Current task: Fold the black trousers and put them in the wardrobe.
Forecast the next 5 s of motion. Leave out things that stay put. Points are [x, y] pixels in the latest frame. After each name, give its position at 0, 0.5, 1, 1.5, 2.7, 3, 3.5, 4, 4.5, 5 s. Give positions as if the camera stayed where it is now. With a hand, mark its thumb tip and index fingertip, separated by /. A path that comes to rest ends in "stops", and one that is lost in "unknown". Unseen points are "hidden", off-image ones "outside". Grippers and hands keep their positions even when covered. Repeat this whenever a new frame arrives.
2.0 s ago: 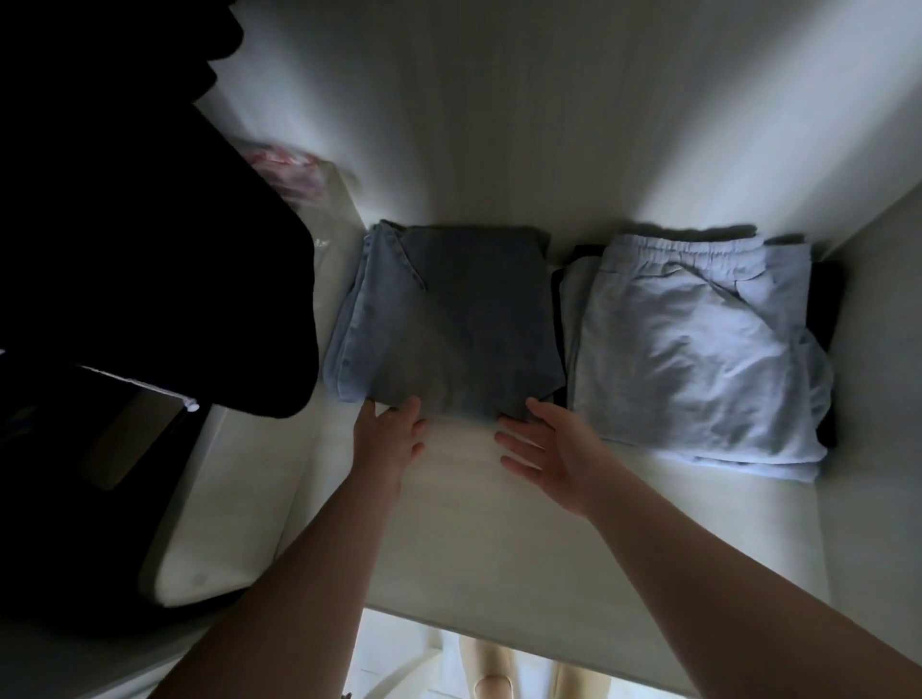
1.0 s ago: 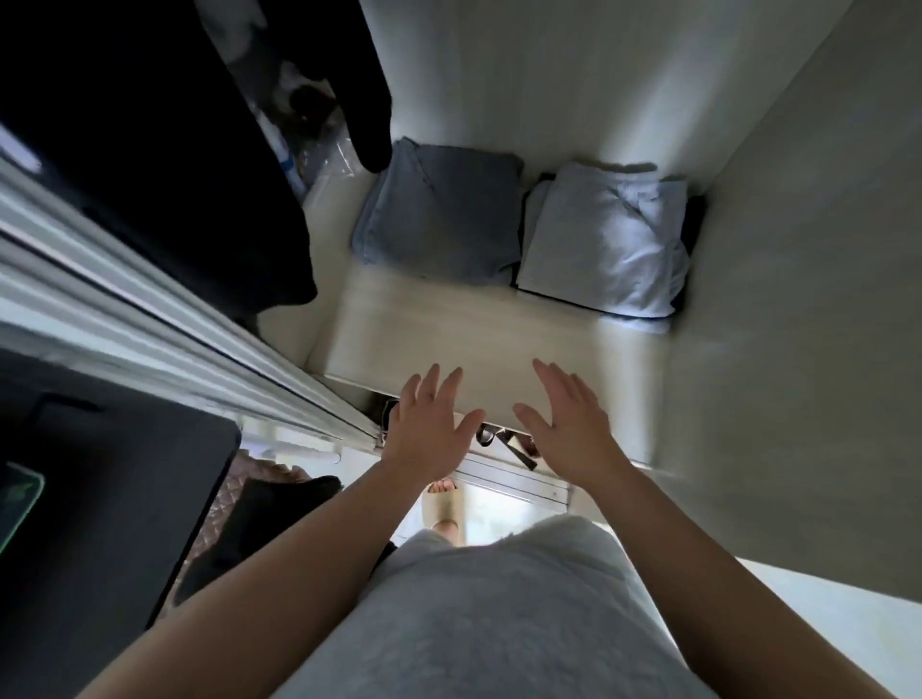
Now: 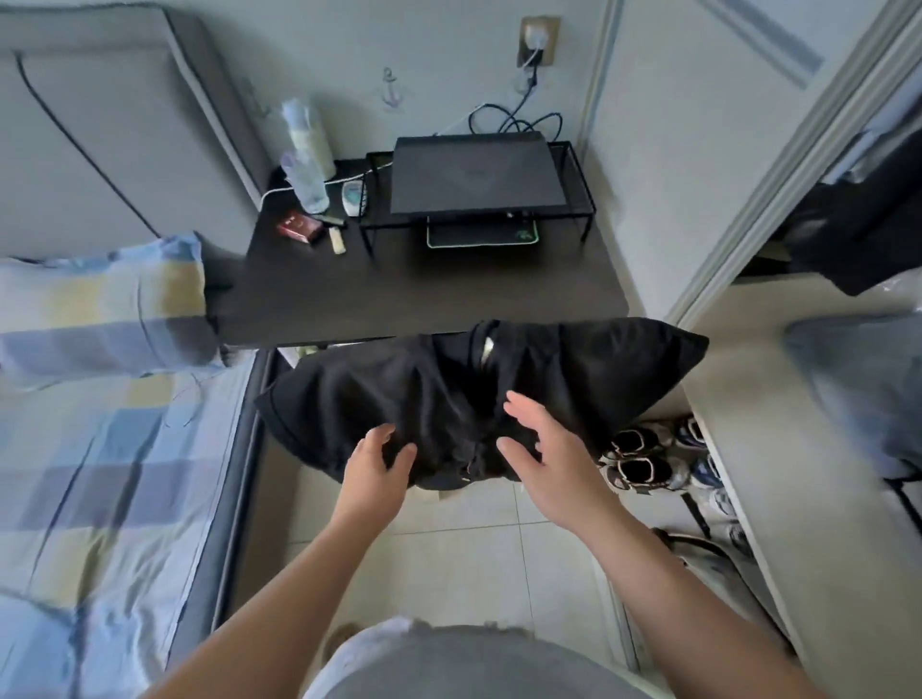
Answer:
black trousers: [418, 408] [389, 414] [341, 399] outside hidden outside outside outside outside outside
left hand: [408, 444]/[390, 424] [296, 404]/[294, 409] [216, 294]/[215, 327] outside unknown
right hand: [503, 440]/[506, 393] [407, 394]/[423, 400] [387, 244]/[388, 258] unknown

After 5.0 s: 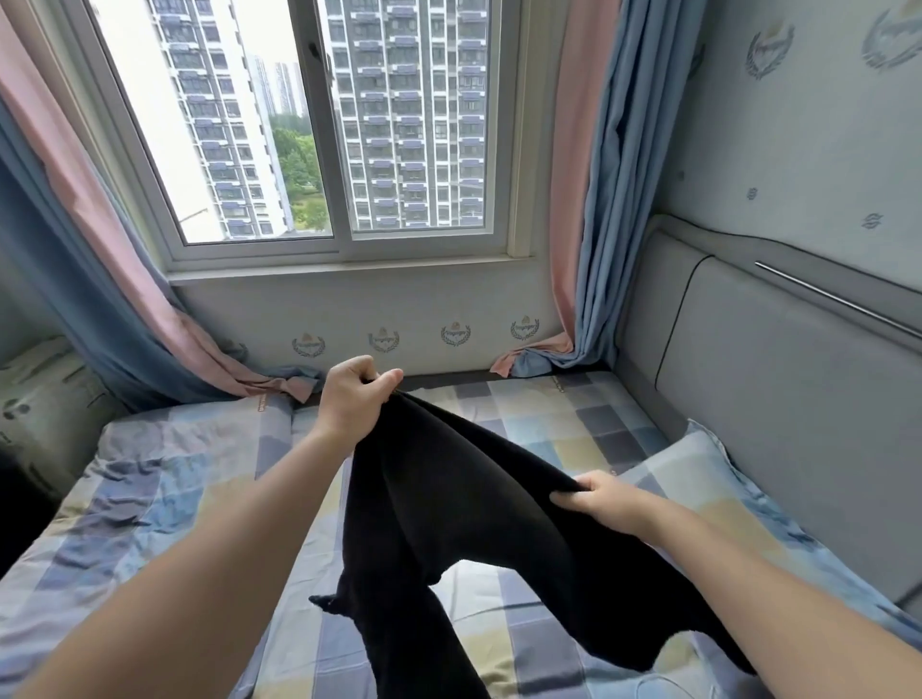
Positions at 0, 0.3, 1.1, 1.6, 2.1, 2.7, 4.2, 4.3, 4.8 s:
black trousers: [468, 512] [492, 578] [487, 552] [467, 555] [491, 540] [488, 558] [484, 643] [484, 646] [504, 605]
left hand: [399, 372]/[370, 391] [466, 419]/[455, 427] [464, 475]/[461, 442] [427, 380]/[424, 407] [446, 394]/[444, 389] [515, 493]/[515, 492] [508, 514]/[510, 505] [523, 572]/[518, 542] [457, 617]/[464, 611]
right hand: [546, 499]/[544, 513] [542, 453]/[544, 473] [515, 414]/[490, 413] [515, 413]/[507, 388] [476, 426]/[472, 413] [496, 421]/[504, 420] [495, 457]/[485, 466] [493, 452]/[484, 465] [511, 439]/[503, 448]

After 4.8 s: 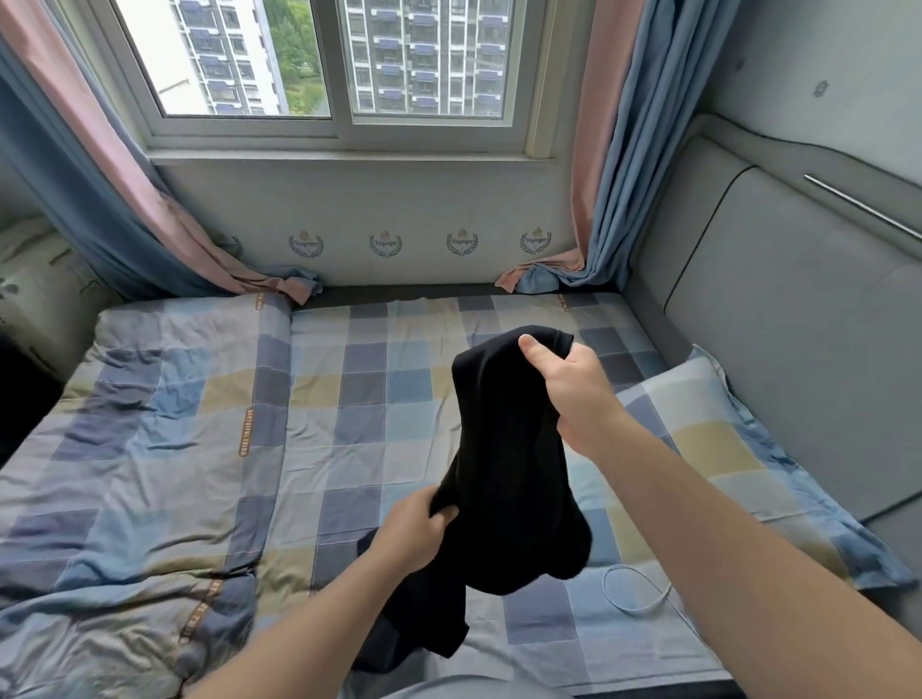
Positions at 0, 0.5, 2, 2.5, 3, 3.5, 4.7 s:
black trousers: [497, 497] [427, 504] [492, 503] [514, 442] [468, 462] [444, 475] [493, 477]
left hand: [450, 506]/[457, 501] [419, 377]/[436, 381] [444, 339]/[452, 345] [549, 475]/[504, 402] [435, 397]/[433, 408] [385, 360]/[397, 381] [440, 368]/[448, 390]
right hand: [520, 338]/[509, 348] [463, 477]/[465, 455] [486, 443]/[484, 448] [521, 345]/[517, 361] [531, 347]/[511, 357] [454, 476]/[473, 373] [536, 380]/[533, 407]

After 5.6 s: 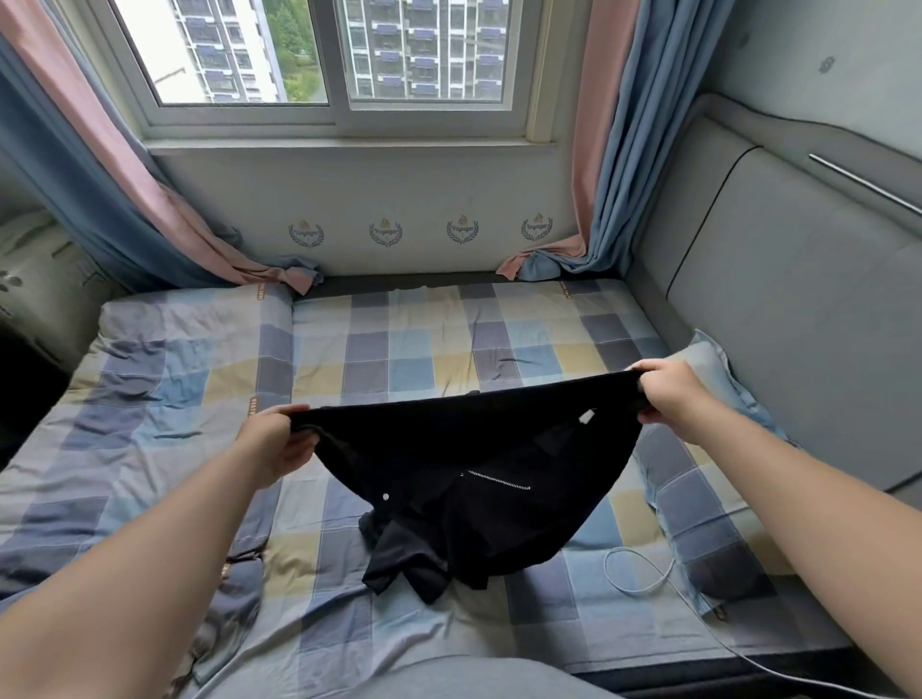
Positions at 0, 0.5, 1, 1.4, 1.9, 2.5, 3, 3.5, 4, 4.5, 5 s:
black trousers: [468, 476] [460, 428] [432, 320] [412, 189] [422, 88] [443, 12] outside outside outside outside [90, 254]
left hand: [282, 429]/[308, 412] [289, 341]/[284, 332] [170, 75]/[149, 89] outside outside outside unknown
right hand: [647, 393]/[619, 383] [629, 337]/[611, 303] [614, 101]/[657, 103] outside outside unknown

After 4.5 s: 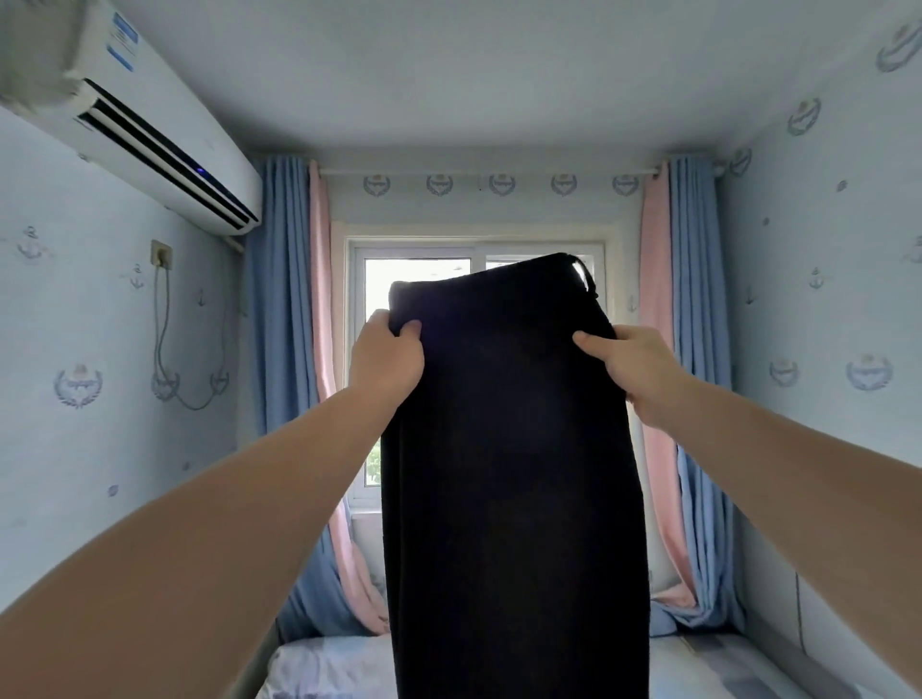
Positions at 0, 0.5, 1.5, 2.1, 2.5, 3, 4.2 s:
black trousers: [511, 490] [481, 576] outside outside outside outside outside
left hand: [406, 317]/[407, 315] [365, 428]/[365, 427] outside outside outside outside outside
right hand: [573, 335]/[574, 339] [505, 430]/[507, 433] outside outside outside outside outside

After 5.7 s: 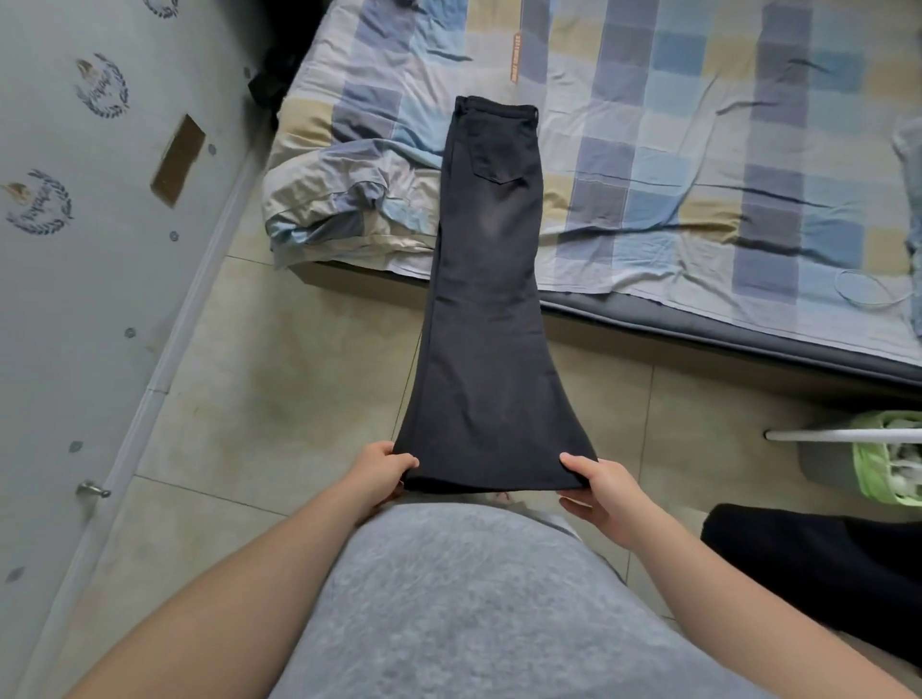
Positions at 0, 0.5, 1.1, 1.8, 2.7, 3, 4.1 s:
black trousers: [487, 303] [488, 233] [485, 147] [490, 198] [490, 198] [489, 205] [494, 116]
left hand: [411, 465]/[415, 463] [424, 333]/[422, 336] [443, 86]/[446, 79] [472, 104]/[472, 124] [452, 272]/[445, 284] [452, 264]/[442, 268] [455, 109]/[457, 108]
right hand: [557, 458]/[557, 464] [570, 320]/[570, 324] [563, 92]/[557, 99] [538, 103]/[531, 128] [522, 276]/[526, 292] [513, 274]/[515, 288] [552, 111]/[552, 113]

